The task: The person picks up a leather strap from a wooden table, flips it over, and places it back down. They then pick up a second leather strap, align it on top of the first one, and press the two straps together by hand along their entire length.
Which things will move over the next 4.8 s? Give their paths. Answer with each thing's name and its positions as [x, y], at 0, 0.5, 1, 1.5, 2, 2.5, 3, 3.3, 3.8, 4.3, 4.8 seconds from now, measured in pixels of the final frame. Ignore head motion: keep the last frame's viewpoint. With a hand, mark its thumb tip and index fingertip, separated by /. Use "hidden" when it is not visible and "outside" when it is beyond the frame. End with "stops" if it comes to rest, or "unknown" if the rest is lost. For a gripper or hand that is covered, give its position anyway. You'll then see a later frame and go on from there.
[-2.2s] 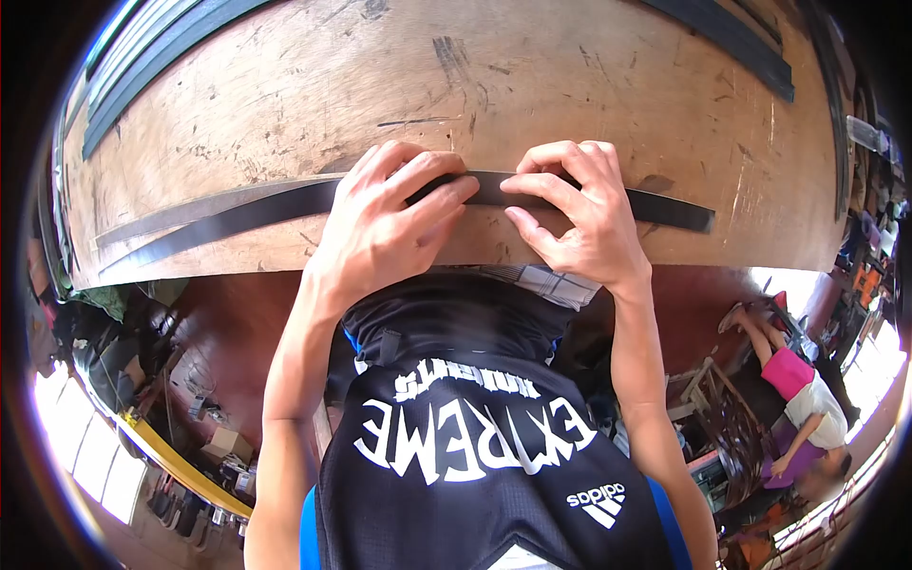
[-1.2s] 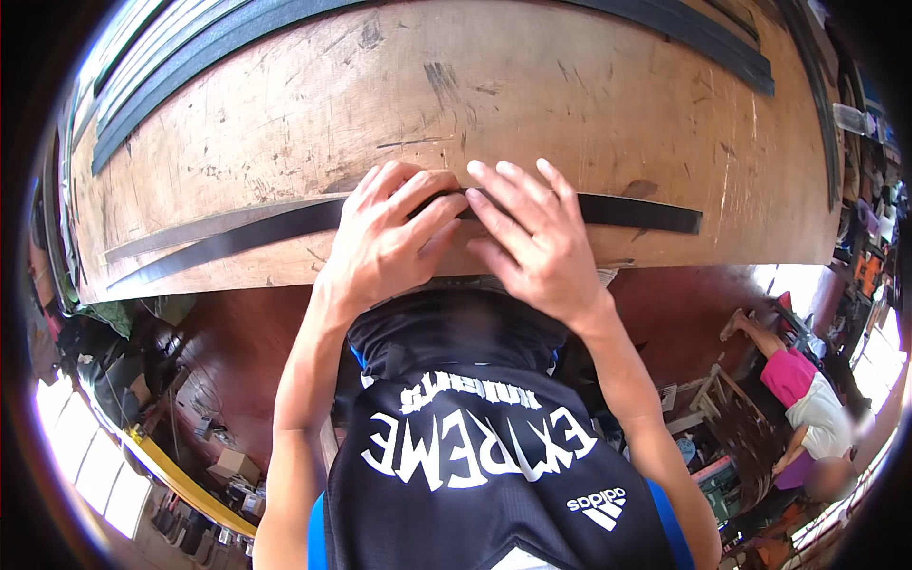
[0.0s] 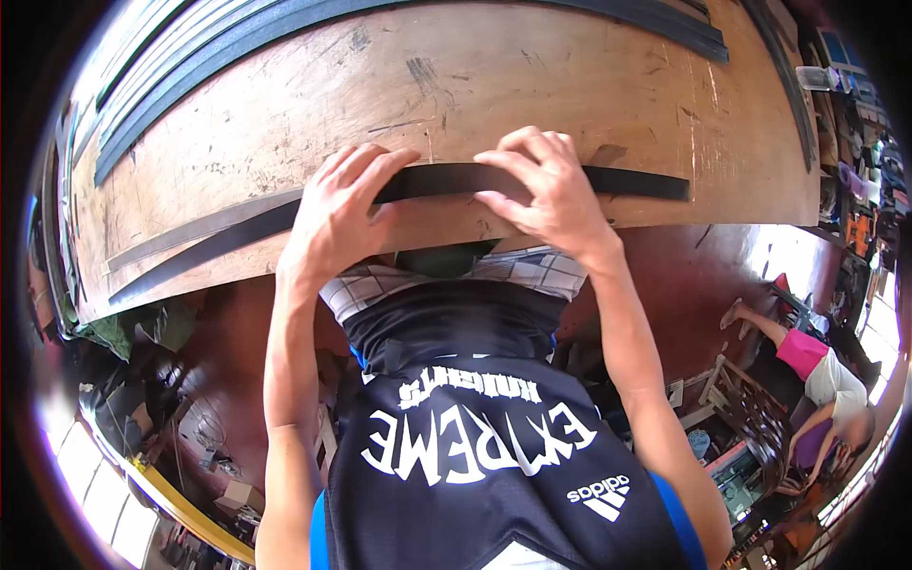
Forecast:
black leather strap: [435, 180] [467, 175] [469, 179] [469, 184] [466, 181] [462, 179] [459, 183] [460, 181] [458, 183] stops
left hand: [389, 208]/[412, 156] [415, 207]/[430, 158] [409, 209]/[432, 169] [407, 215]/[430, 184] [407, 211]/[431, 180] [407, 206]/[436, 177] [406, 208]/[432, 179] stops
right hand: [482, 197]/[482, 159] [550, 194]/[548, 164] [552, 198]/[549, 176] [552, 202]/[547, 166] [541, 195]/[539, 179] [540, 195]/[534, 179] [531, 201]/[524, 180] [526, 201]/[520, 178] [519, 199]/[514, 181] [529, 194]/[518, 180] [508, 197]/[501, 182]

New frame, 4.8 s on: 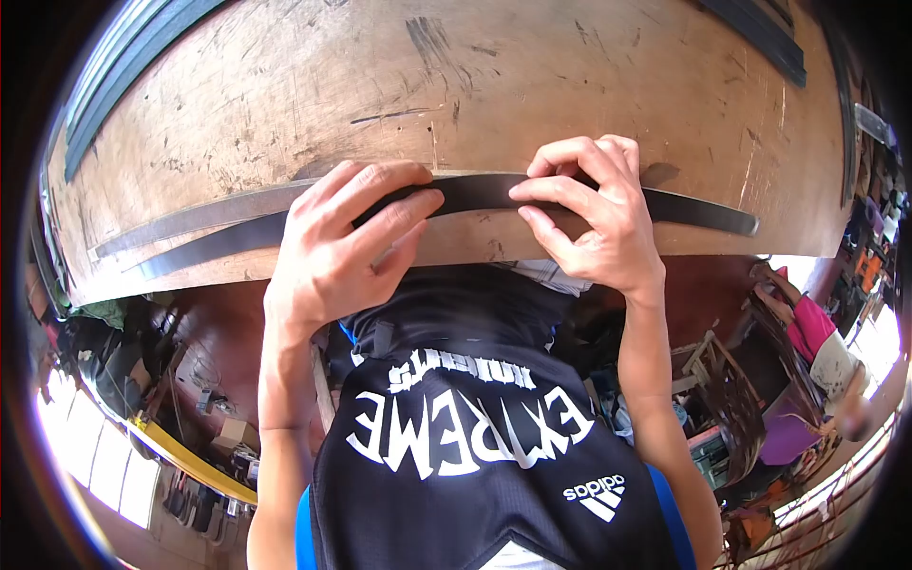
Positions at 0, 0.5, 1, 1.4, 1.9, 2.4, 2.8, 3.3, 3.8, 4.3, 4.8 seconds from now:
black leather strap: [463, 192] [466, 189] [464, 189] [460, 189] [456, 190] [457, 188] [446, 187] [489, 188] [492, 191] [479, 180] [422, 194]
brown-backed leather strap: [200, 217] [200, 217] [200, 217] [200, 217] [200, 217] [200, 217] [200, 217] [200, 217] [200, 217] [200, 217] [179, 226]
left hand: [404, 225]/[433, 199] [401, 221]/[435, 192] [402, 221]/[437, 190] [404, 218]/[437, 189] [406, 219]/[435, 190] [405, 216]/[434, 187] [406, 221]/[433, 187] [407, 209]/[430, 186] [410, 211]/[434, 191] [412, 212]/[428, 193] [367, 226]/[384, 175]
right hand: [530, 213]/[526, 199] [531, 211]/[523, 195] [510, 209]/[502, 191] [503, 209]/[497, 193] [492, 206]/[487, 190] [491, 208]/[484, 189] [468, 233]/[451, 185] [568, 228]/[595, 162] [542, 224]/[608, 152] [718, 211]/[757, 195] [448, 216]/[455, 166]

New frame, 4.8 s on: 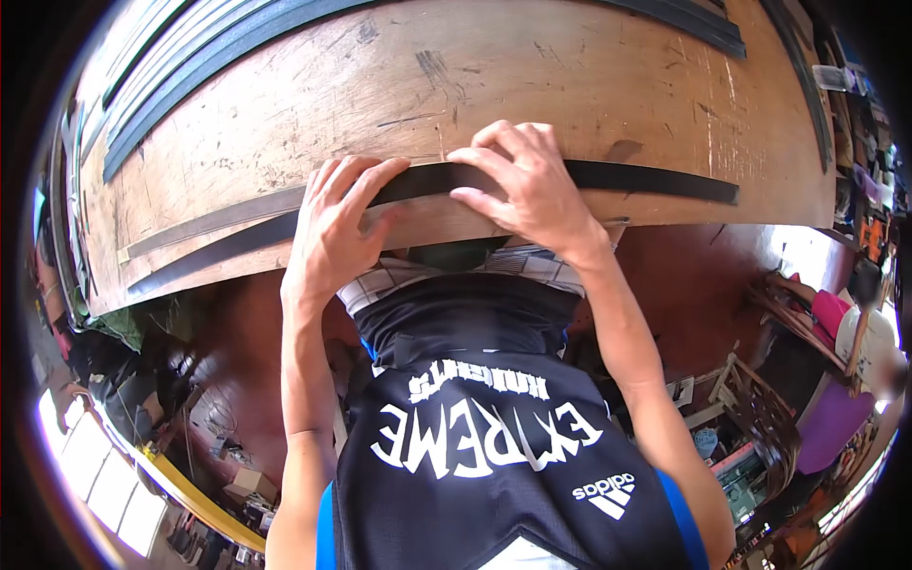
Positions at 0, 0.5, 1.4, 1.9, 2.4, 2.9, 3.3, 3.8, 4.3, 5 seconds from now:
black leather strap: [432, 180] [492, 178] [503, 174] [501, 172] [501, 175] [500, 174] [502, 175] [502, 173] [501, 172] [496, 178]
brown-backed leather strap: [221, 218] [250, 212] stops
left hand: [388, 210]/[403, 160] [447, 208]/[457, 157] [442, 200]/[467, 166] [440, 201]/[464, 167] [439, 205]/[463, 169] [440, 203]/[467, 167] [437, 204]/[465, 168] [438, 201]/[467, 167] [443, 198]/[467, 166] [438, 211]/[464, 173]
right hand: [454, 198]/[457, 157] [567, 194]/[568, 156] [569, 186]/[571, 170] [567, 185]/[567, 170] [563, 188]/[564, 167] [563, 188]/[565, 171] [564, 188]/[561, 169] [554, 188]/[547, 154] [549, 168]/[556, 157] [537, 193]/[536, 178]

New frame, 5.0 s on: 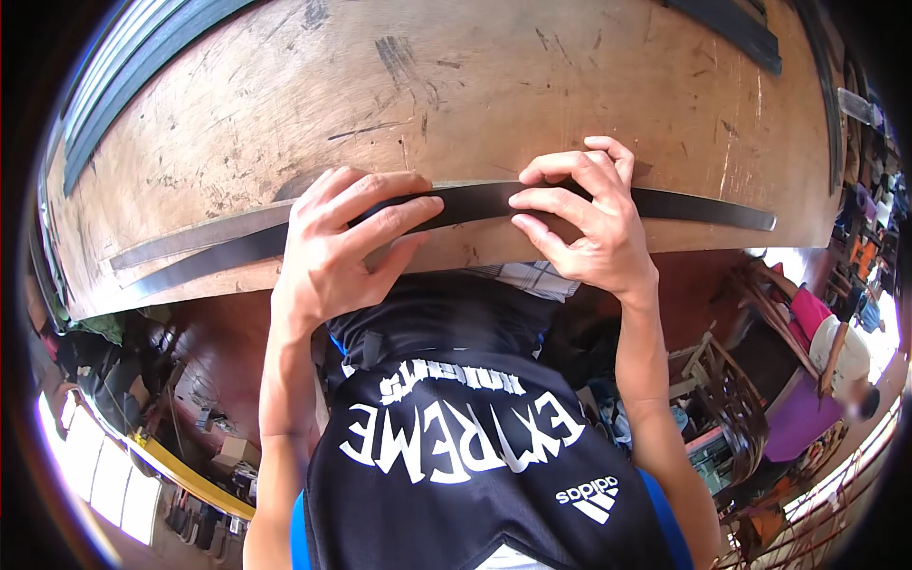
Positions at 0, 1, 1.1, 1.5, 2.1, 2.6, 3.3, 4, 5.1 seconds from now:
black leather strap: [475, 202] [471, 201] [469, 202] [463, 203] [462, 201] [463, 199] [430, 201] [487, 203] [481, 196]
left hand: [405, 238]/[435, 202] [411, 229]/[442, 199] [410, 229]/[440, 199] [409, 231]/[441, 200] [410, 230]/[440, 197] [413, 224]/[438, 195] [374, 238]/[387, 184] [404, 242]/[429, 205] [394, 229]/[431, 197]
right hand: [522, 217]/[522, 205] [517, 218]/[511, 204] [512, 219]/[509, 208] [497, 219]/[494, 207] [498, 220]/[490, 205] [477, 248]/[486, 171] [441, 223]/[438, 172] [544, 218]/[547, 182] [541, 210]/[539, 194]

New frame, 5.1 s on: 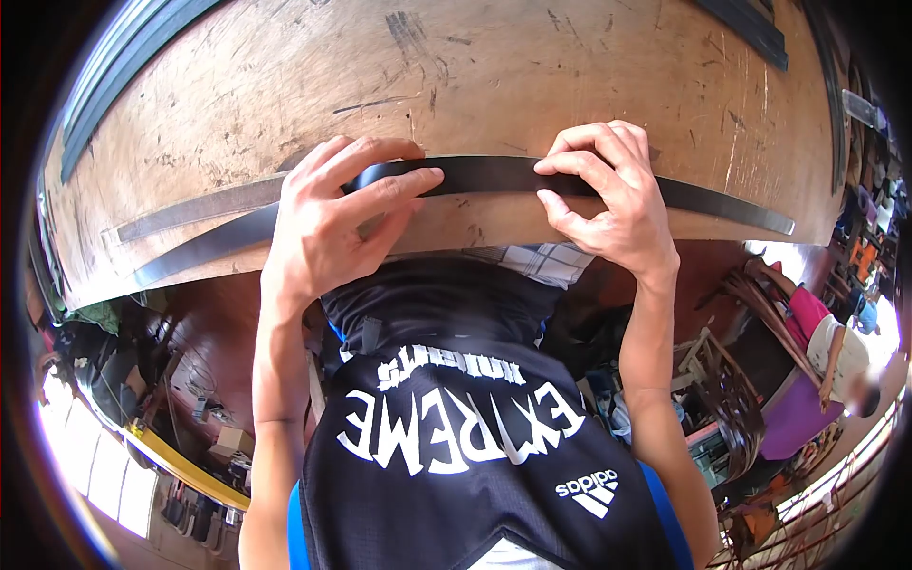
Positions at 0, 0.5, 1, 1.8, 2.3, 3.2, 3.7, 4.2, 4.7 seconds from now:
black leather strap: [489, 174] [489, 175] [477, 176] [461, 172] [454, 175] [517, 176] [578, 177] [516, 184] [504, 183]
left hand: [399, 206]/[438, 173] [397, 210]/[436, 176] [397, 209]/[438, 177] [397, 205]/[438, 173] [396, 208]/[436, 175] [402, 192]/[432, 172] [372, 205]/[417, 153] [401, 220]/[420, 177] [399, 211]/[430, 188]
right hand: [549, 191]/[548, 173] [550, 194]/[545, 178] [524, 196]/[517, 181] [498, 191]/[489, 175] [482, 194]/[477, 177] [595, 208]/[637, 145] [454, 200]/[462, 152] [540, 205]/[551, 164] [546, 204]/[549, 179]

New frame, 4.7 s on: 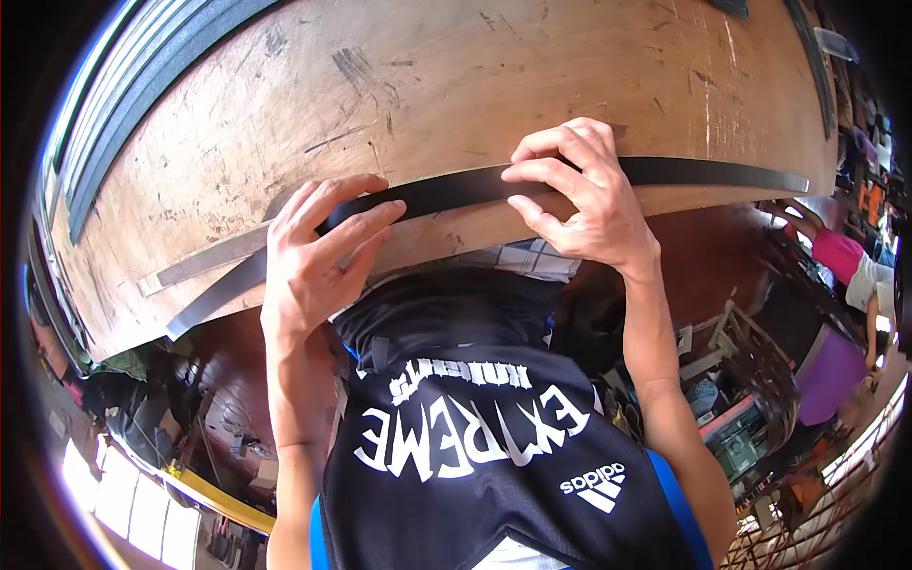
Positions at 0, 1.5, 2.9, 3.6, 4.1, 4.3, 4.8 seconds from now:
black leather strap: [470, 188] [452, 189] [426, 194] [411, 198] [415, 198] [426, 196] [467, 185]
right hand: [518, 201]/[512, 176] [504, 197]/[502, 181] [468, 206]/[455, 189] [434, 213]/[424, 199] [435, 216]/[422, 197] [428, 240]/[409, 180] [586, 194]/[615, 130]

